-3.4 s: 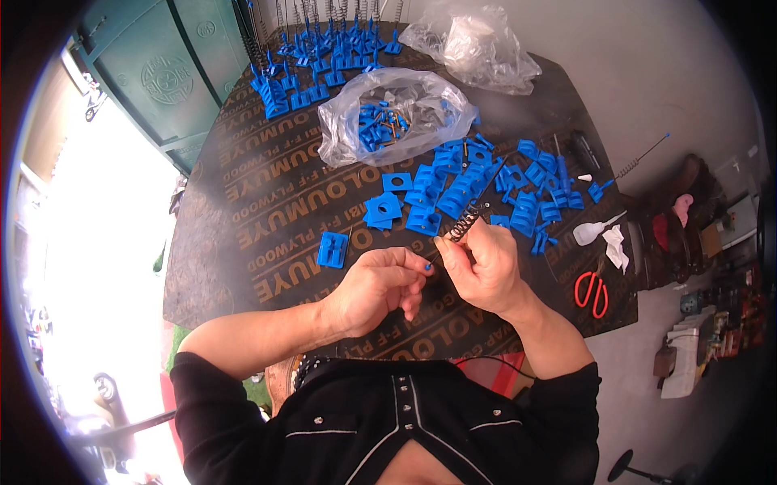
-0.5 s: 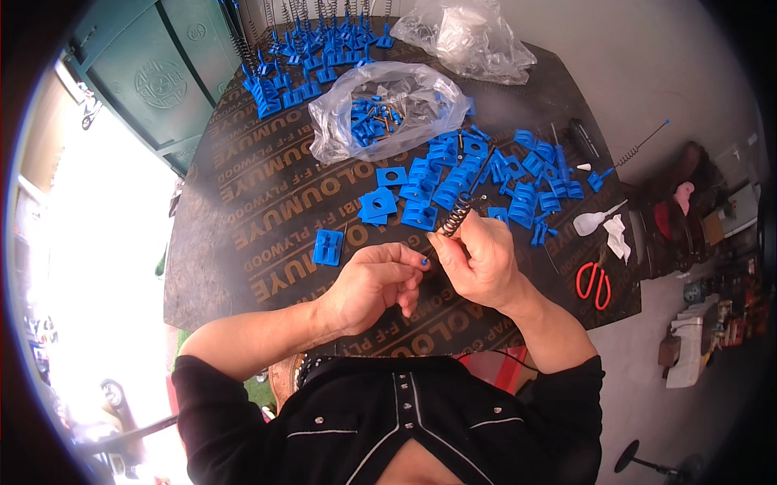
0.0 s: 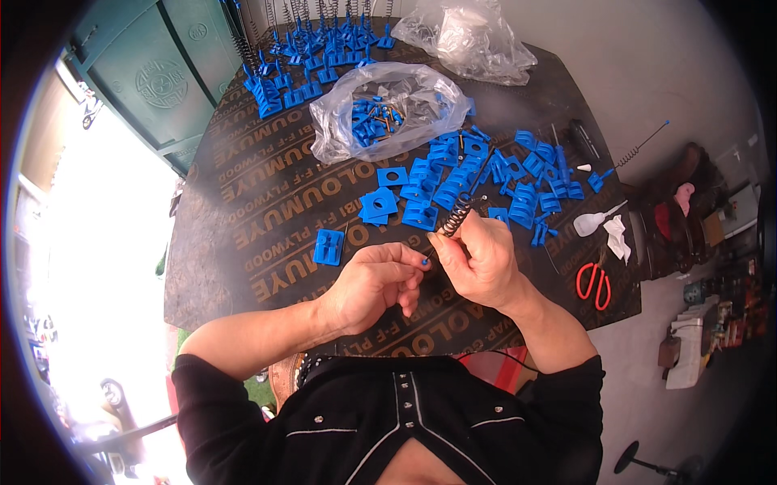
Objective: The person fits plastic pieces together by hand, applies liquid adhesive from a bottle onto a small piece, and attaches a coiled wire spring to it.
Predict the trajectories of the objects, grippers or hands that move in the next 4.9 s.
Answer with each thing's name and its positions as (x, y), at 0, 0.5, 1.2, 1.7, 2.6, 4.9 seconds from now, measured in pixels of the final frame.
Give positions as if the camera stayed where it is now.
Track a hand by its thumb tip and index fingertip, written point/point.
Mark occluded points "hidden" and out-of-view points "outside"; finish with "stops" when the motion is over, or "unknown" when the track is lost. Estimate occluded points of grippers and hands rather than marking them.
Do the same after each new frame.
black coiled wire spring with blue tip: (456, 216) (457, 216) (456, 217) (456, 217) (467, 198) (462, 220)

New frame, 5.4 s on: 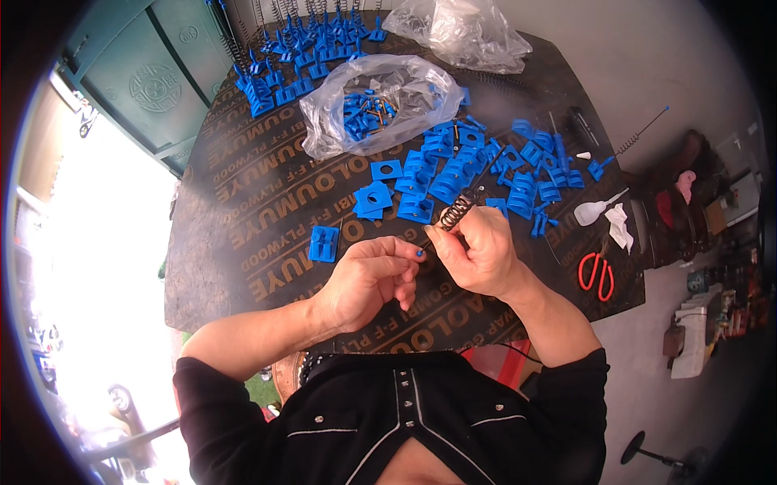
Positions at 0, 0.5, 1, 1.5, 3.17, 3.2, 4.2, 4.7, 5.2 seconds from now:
black coiled wire spring with blue tip: (456, 211) (461, 206) (487, 184) (509, 176) (534, 229) (535, 231) (470, 202) (480, 200) hidden
left hand: (406, 262)/(419, 258) (408, 261)/(428, 254) (411, 258)/(426, 246) (411, 256)/(426, 247) (367, 299)/(381, 292) (367, 299)/(381, 293) (403, 231)/(417, 211) (326, 236)/(346, 234) (271, 240)/(290, 239)
right hand: (430, 228)/(457, 238) (437, 222)/(460, 232) (457, 204)/(466, 213) (464, 205)/(480, 209) (472, 256)/(520, 282) (474, 255)/(512, 281) (445, 246)/(478, 253) (504, 211)/(520, 209) (500, 202)/(504, 205)

